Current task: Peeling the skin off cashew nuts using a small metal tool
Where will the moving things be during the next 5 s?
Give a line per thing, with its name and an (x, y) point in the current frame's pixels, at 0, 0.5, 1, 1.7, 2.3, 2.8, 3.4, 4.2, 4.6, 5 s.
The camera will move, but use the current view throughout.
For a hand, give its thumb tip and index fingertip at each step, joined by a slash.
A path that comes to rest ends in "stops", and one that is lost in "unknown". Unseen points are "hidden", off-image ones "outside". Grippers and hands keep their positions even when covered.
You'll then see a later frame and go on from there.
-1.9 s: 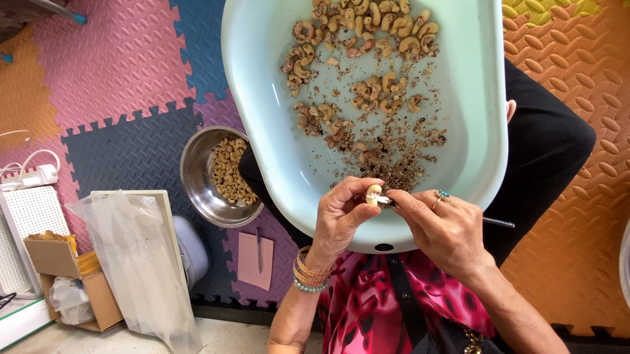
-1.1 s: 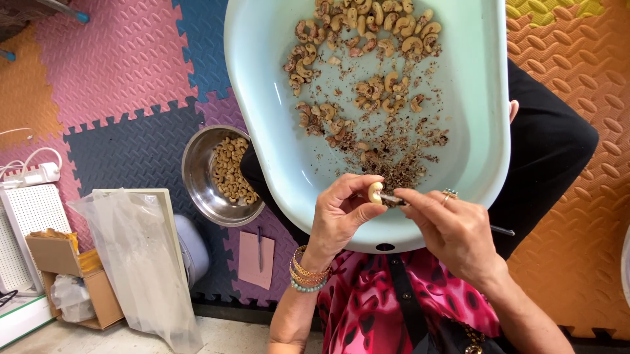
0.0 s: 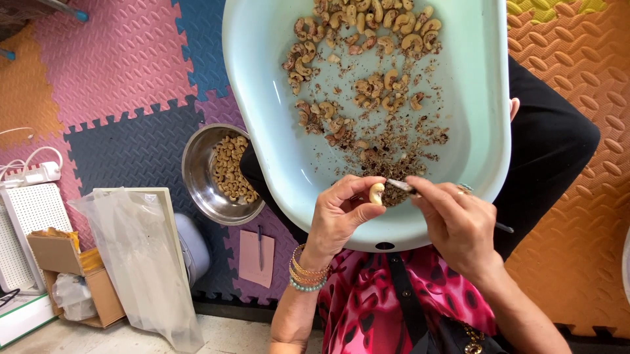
right hand: (421, 191)/(410, 180) (407, 204)/(398, 195) (407, 199)/(394, 189) (413, 198)/(402, 188) (407, 198)/(396, 186) (413, 194)/(399, 181) (410, 200)/(401, 191) (411, 200)/(401, 189) (410, 197)/(399, 186) (424, 184)/(413, 176)

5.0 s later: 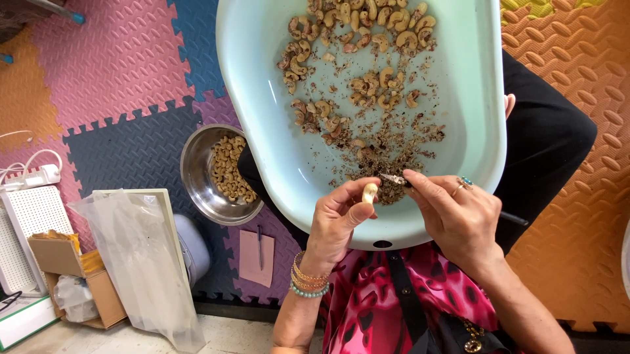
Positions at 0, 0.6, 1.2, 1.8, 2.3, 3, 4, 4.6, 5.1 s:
pale cashew nut: (369, 194) (377, 192) (378, 191) (375, 190) (375, 193) (378, 189) (378, 177) (379, 184) (385, 197)
small metal peeling knife with dark handle: (453, 200) (445, 208) (442, 212) (446, 216) (446, 214) (450, 204) (439, 210) (439, 209) (445, 202)
left hand: (374, 207)/(377, 182) (386, 208)/(382, 175) (383, 206)/(380, 174) (382, 201)/(375, 173) (380, 205)/(378, 175) (369, 198)/(386, 176) (373, 192)/(373, 166) (374, 194)/(375, 173) (376, 207)/(379, 186)
right hand: (421, 183)/(411, 175) (412, 198)/(402, 188) (408, 200)/(399, 191) (412, 209)/(403, 198) (409, 205)/(400, 196) (418, 190)/(406, 178) (406, 197)/(397, 187) (409, 194)/(399, 184) (413, 188)/(403, 178)

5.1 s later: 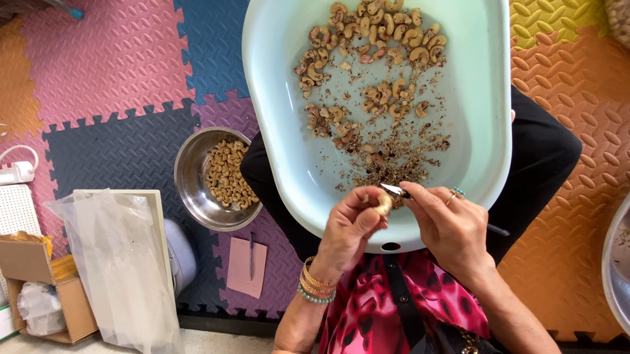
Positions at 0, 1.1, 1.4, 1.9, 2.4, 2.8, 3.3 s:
small metal peeling knife with dark handle: (445, 209) (440, 216) (441, 213) (444, 223) stops
left hand: (377, 213)/(379, 193) (387, 203)/(385, 190) (386, 206)/(384, 196) (381, 206)/(375, 187) (384, 205)/(372, 189) stops
right hand: (414, 196)/(406, 186) (405, 202)/(396, 194) (409, 199)/(396, 192) (409, 211)/(402, 200) stops

